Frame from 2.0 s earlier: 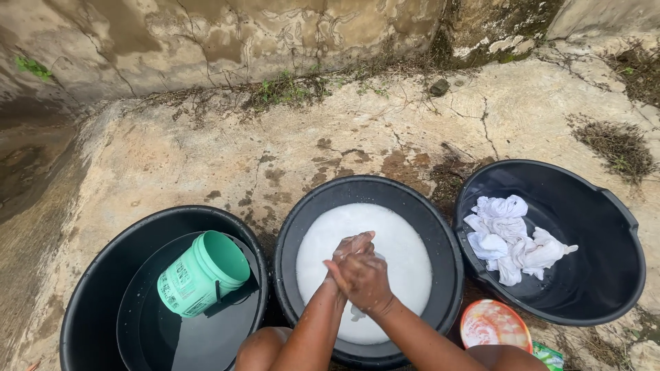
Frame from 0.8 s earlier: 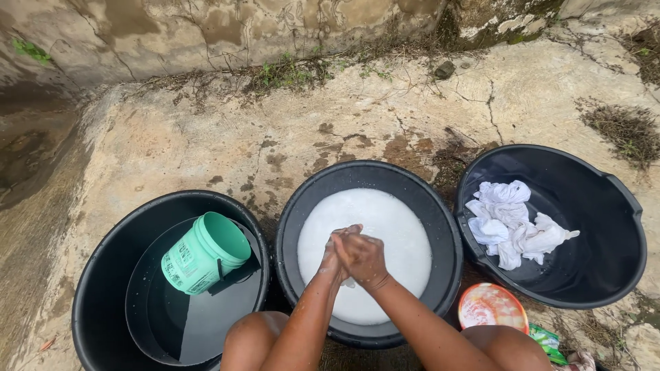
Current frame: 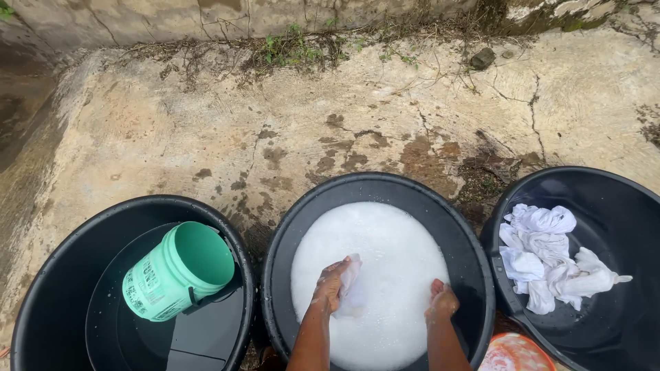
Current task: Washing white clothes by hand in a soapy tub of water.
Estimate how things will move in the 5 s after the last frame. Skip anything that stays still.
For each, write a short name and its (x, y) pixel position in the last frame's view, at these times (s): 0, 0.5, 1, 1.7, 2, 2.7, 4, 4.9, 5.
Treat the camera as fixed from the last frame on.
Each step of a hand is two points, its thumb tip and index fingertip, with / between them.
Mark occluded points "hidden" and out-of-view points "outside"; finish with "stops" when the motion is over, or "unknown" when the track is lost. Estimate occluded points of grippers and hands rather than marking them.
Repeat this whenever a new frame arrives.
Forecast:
small white cloth: (351, 285) (339, 283) (343, 282) (373, 321) (364, 305) (355, 333) (374, 308) (367, 284) (365, 291)
left hand: (349, 258)/(348, 263) (342, 257)/(345, 256) (336, 260)/(345, 266) (375, 285)/(373, 295) (372, 278)/(374, 291) (348, 262)/(377, 269) (371, 268)/(382, 269) (357, 250)/(360, 264) (347, 246)/(353, 252)
right hand: (448, 284)/(434, 279) (341, 269)/(336, 269) (403, 253)/(398, 256) (386, 261)/(394, 289) (340, 329)/(363, 339) (348, 290)/(361, 302) (378, 247)/(394, 281) (377, 273)/(353, 280) (382, 267)/(353, 292)

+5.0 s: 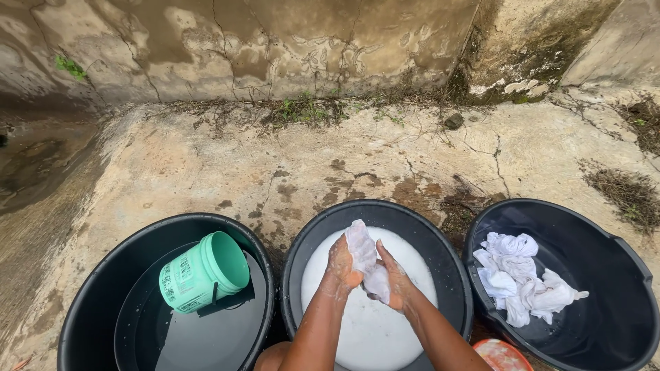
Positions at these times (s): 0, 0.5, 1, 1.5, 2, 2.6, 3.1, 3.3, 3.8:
small white cloth: (367, 262) (365, 250) (363, 265) (366, 279) (361, 271) (398, 247) (391, 252) (385, 250) (400, 260)
left hand: (354, 227)/(358, 231) (348, 238)/(369, 242) (359, 242)/(367, 246) (368, 236)/(383, 252) (363, 238)/(371, 246) (356, 217)/(384, 231) (362, 219)/(363, 221) (357, 218)/(360, 223) (362, 218)/(381, 224)
right hand: (380, 242)/(358, 264) (352, 246)/(358, 251) (364, 239)/(370, 258) (371, 231)/(375, 248) (360, 246)/(365, 263) (437, 205)/(427, 217) (409, 222)/(407, 228) (390, 246)/(391, 237) (399, 236)/(390, 244)

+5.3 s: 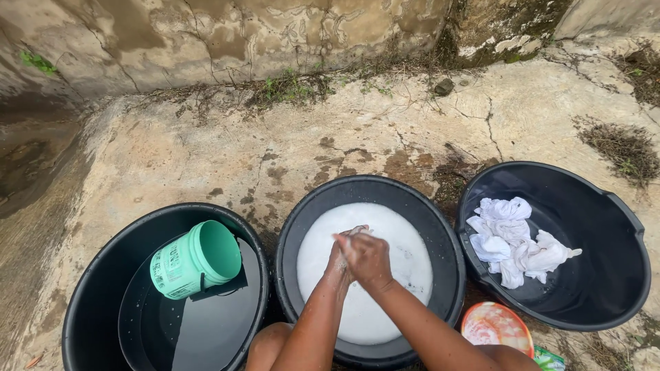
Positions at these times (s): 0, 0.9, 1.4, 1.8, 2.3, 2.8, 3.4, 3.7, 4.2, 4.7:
small white cloth: (349, 253) (359, 258) (355, 238) (371, 239) (370, 251) (381, 242) (366, 249) (359, 247) (352, 258) (370, 252)
left hand: (348, 227)/(362, 234) (355, 234)/(364, 236) (343, 226)/(361, 228) (347, 208)/(349, 222) (344, 200)/(348, 216) (366, 209)/(362, 235) (352, 217)/(367, 231) (351, 227)/(369, 231) (355, 230)/(363, 232) (369, 231)/(372, 236)
right hand: (342, 232)/(355, 247) (352, 217)/(365, 236) (331, 241)/(346, 257) (388, 188)/(391, 210) (367, 249)/(366, 235) (379, 216)/(376, 227) (353, 227)/(361, 226) (356, 235)/(359, 237) (337, 253)/(342, 264) (367, 213)/(375, 232)

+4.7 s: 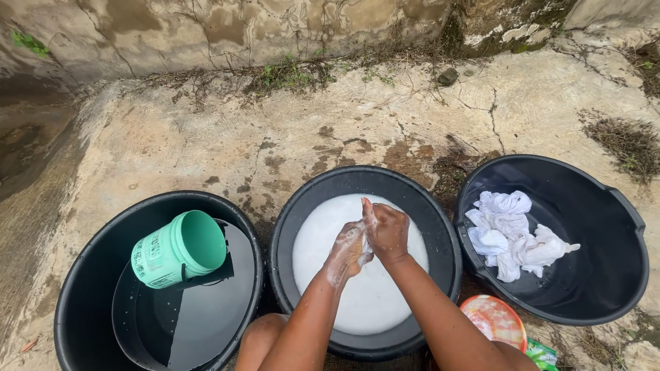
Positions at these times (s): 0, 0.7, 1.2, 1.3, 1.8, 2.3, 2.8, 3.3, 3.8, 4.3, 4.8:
small white cloth: (366, 241) (379, 221) (370, 209) (371, 212) (371, 229) (356, 234) (366, 226) (370, 229) (462, 262) (466, 305) (461, 300)
left hand: (365, 220)/(368, 225) (341, 191)/(367, 198) (345, 197)/(351, 199) (346, 196)/(351, 194) (355, 208)/(345, 175) (361, 221)/(366, 192) (357, 221)/(352, 218) (363, 208)/(360, 197) (457, 254)/(472, 247) (489, 280)/(499, 284) (472, 287)/(480, 294)
right hand: (363, 202)/(371, 222) (399, 187)/(385, 200) (383, 207)/(387, 193) (387, 206)/(390, 195) (397, 219)/(401, 212) (378, 232)/(368, 211) (391, 206)/(392, 194) (397, 211)/(394, 189) (490, 257)/(490, 236) (486, 329)/(476, 317) (467, 346)/(465, 321)

